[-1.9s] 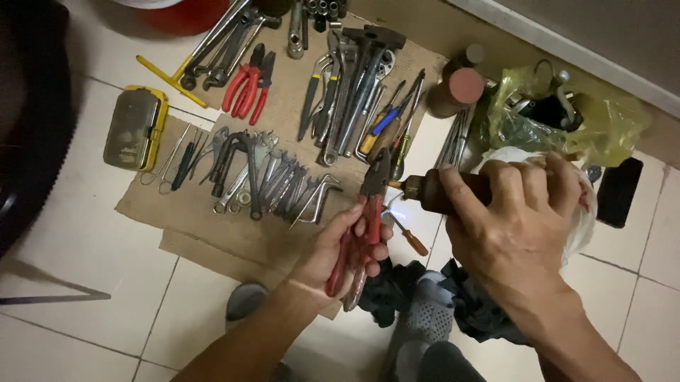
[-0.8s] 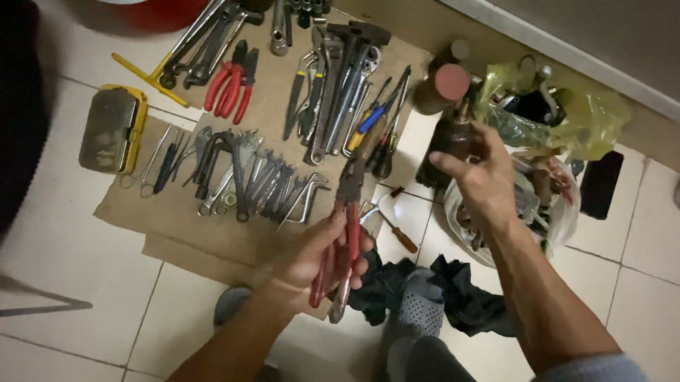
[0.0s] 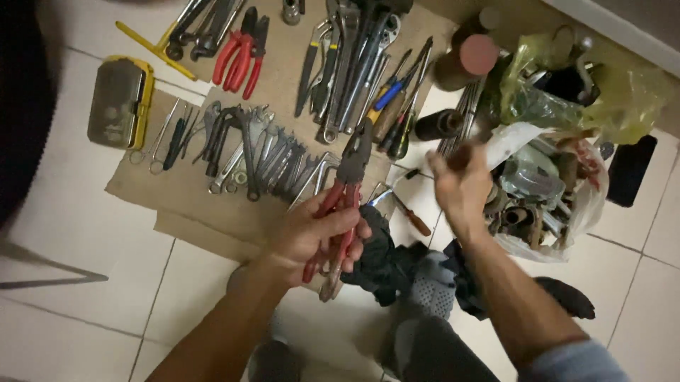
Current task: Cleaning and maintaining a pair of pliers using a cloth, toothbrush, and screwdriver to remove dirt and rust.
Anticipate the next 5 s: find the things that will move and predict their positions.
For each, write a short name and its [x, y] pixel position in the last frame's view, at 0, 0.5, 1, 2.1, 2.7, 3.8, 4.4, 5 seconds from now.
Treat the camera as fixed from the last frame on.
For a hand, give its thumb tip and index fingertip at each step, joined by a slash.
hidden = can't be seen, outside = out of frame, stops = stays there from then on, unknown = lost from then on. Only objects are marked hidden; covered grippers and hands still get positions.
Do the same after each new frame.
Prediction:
red-handled pliers: [342, 204] [342, 212] [346, 212] [374, 220] [372, 217] stops
black cleaning cloth: [380, 260] [373, 271] [398, 233] [393, 199] [390, 196] [400, 199] [391, 212] [395, 217]
left hand: [355, 212]/[353, 209] [353, 217]/[353, 218] [355, 217]/[357, 217] [386, 244]/[379, 236] [387, 235]/[370, 235] [382, 232]/[368, 232] [381, 237]/[376, 231] [380, 240]/[372, 227]
right hand: [429, 154]/[456, 148] [371, 242]/[378, 236] [413, 211]/[415, 195] [408, 204]/[392, 185] [402, 210]/[389, 197] [417, 187]/[403, 170] [409, 203]/[389, 183] [426, 203]/[410, 176]

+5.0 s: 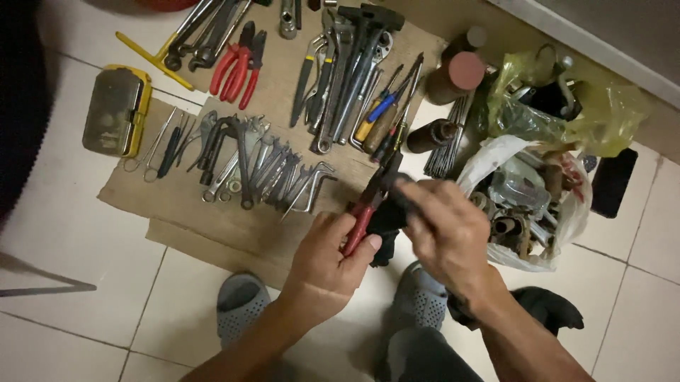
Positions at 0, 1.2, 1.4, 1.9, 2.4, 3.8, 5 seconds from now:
red-handled pliers: [363, 218] [361, 223] [364, 217] [372, 218] [364, 218] [351, 226] [362, 221]
black cleaning cloth: [389, 214] [384, 212] [383, 209] [415, 192] [390, 218] [372, 218] [390, 215]
left hand: [372, 244]/[365, 231] [372, 246]/[362, 238] [373, 241]/[365, 232] [376, 251]/[374, 236] [368, 252]/[346, 239] [358, 243]/[351, 237] [366, 245]/[360, 234]
right hand: [416, 208]/[401, 182] [396, 231]/[377, 203] [396, 218]/[383, 188] [440, 187]/[429, 153] [411, 222]/[391, 193] [384, 218]/[367, 208] [417, 204]/[404, 170]

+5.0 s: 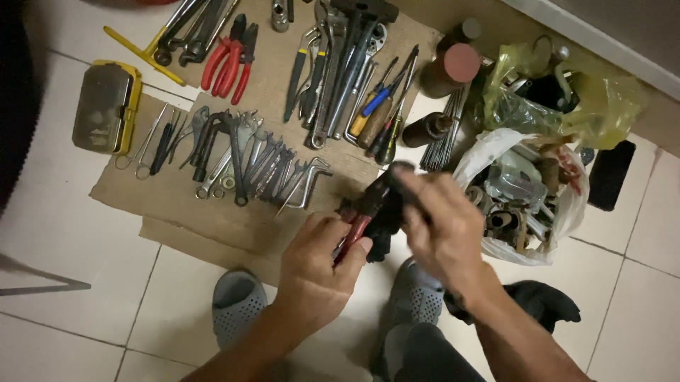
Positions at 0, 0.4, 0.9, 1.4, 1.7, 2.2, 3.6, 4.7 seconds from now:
left hand: [362, 245]/[357, 234] [359, 247]/[350, 218] [352, 244]/[349, 218] [351, 242]/[347, 221] [348, 239]/[342, 223] [348, 242]/[345, 216] [361, 232]/[362, 240] [358, 236]/[369, 243]
right hand: [414, 203]/[400, 170] [398, 211]/[378, 192] [413, 196]/[395, 175] [410, 208]/[388, 179] [401, 219]/[390, 190] [428, 209]/[420, 175] [408, 212]/[388, 193] [390, 224]/[395, 185]

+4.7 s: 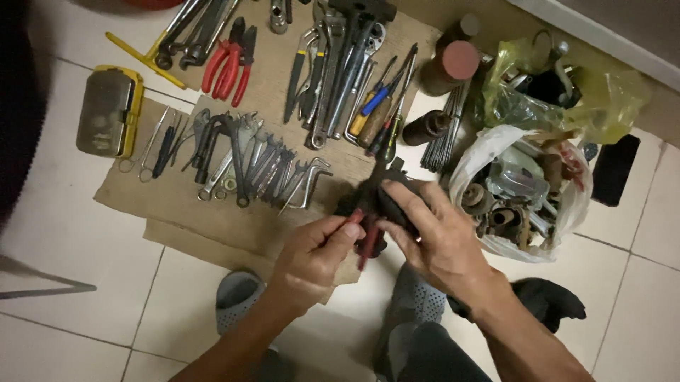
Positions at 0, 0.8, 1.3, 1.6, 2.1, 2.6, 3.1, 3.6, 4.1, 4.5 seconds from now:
red-handled pliers: [365, 218] [361, 217] [352, 211] [334, 202] [335, 202] [337, 208] [335, 208] [331, 206] [332, 201] [333, 207]
black cleaning cloth: [393, 207] [391, 227] [407, 248] [415, 233] [391, 221] [388, 227] [393, 222] [388, 223] [373, 205] [363, 215]
left hand: [352, 234]/[364, 240] [350, 238]/[364, 237] [357, 261]/[360, 233] [340, 238]/[345, 207] [337, 232]/[342, 194] [336, 245]/[342, 217] [340, 245]/[338, 187] [341, 244]/[336, 189] [353, 233]/[337, 195] [345, 245]/[343, 200]
right hand: [384, 221]/[388, 182] [395, 218]/[388, 201] [426, 225]/[407, 212] [447, 217]/[432, 195] [411, 215]/[396, 199] [409, 234]/[396, 208] [415, 239]/[406, 205] [374, 237]/[376, 250] [377, 228]/[365, 206] [376, 227]/[360, 214]

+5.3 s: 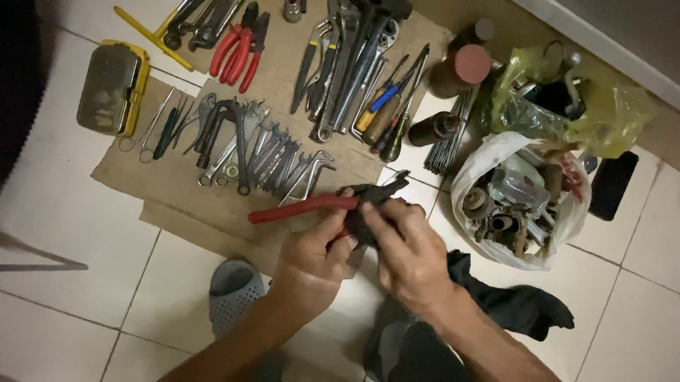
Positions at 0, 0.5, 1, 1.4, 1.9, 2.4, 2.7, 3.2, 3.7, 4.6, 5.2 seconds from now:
red-handled pliers: [340, 207] [342, 207] [342, 207] [352, 218] [363, 225] [378, 221] [382, 218] [357, 215] [337, 183] [349, 187] [341, 186]
brown oil bottle with nozzle: [433, 128] [433, 128] [433, 128] [433, 128] [433, 128] [433, 128] [433, 128] [433, 128] [437, 130] [443, 152] [409, 156]
black cleaning cloth: [369, 214] [374, 215] [378, 219] [369, 223] [370, 233] stops
left hand: [349, 243]/[353, 197] [344, 241]/[354, 194] [345, 240]/[355, 196] [345, 247]/[354, 207] [361, 238]/[368, 197] [362, 249]/[367, 229] [335, 225]/[358, 215] [337, 199]/[322, 199] [320, 171]/[326, 157] [331, 148]/[333, 130] [330, 145]/[327, 142]
right hand: [377, 231]/[367, 205] [390, 214]/[377, 194] [369, 224]/[379, 217] [375, 248]/[359, 219] [383, 227]/[399, 186] [394, 212]/[392, 202] [386, 213]/[387, 205] [388, 207]/[405, 188] [420, 137]/[457, 123] [422, 136]/[424, 120] [399, 174]/[383, 140]

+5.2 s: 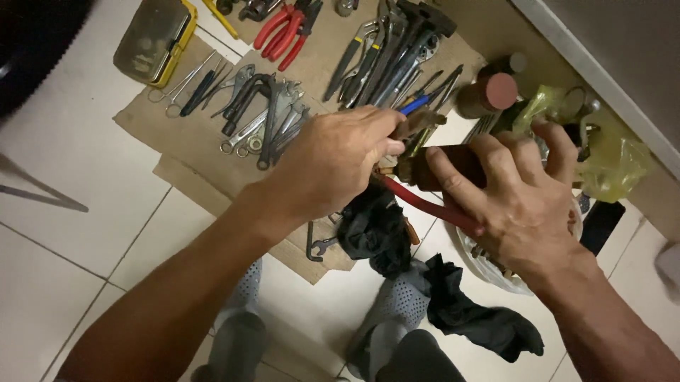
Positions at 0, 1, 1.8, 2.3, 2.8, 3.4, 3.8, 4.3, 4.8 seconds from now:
red-handled pliers: [395, 183] [391, 186] [389, 188] [388, 188] [388, 187] [386, 187] [385, 189] [377, 177] [376, 157]
brown oil bottle with nozzle: [457, 168] [453, 166] [451, 163] [449, 164] [449, 163] [450, 162] [448, 162] [477, 132] [462, 141]
left hand: [393, 142]/[393, 138] [391, 143]/[386, 144] [392, 145]/[384, 151] [391, 145]/[383, 153] [391, 145]/[380, 153] [387, 147]/[380, 151] [385, 150]/[383, 148] [349, 160]/[367, 155] [352, 150]/[354, 137]
right hand: [434, 183]/[429, 148] [443, 166]/[428, 149] [443, 155]/[421, 146] [458, 145]/[417, 150] [445, 159]/[420, 150] [449, 165]/[424, 151] [441, 169]/[422, 147] [463, 144]/[496, 118] [455, 152]/[478, 132]

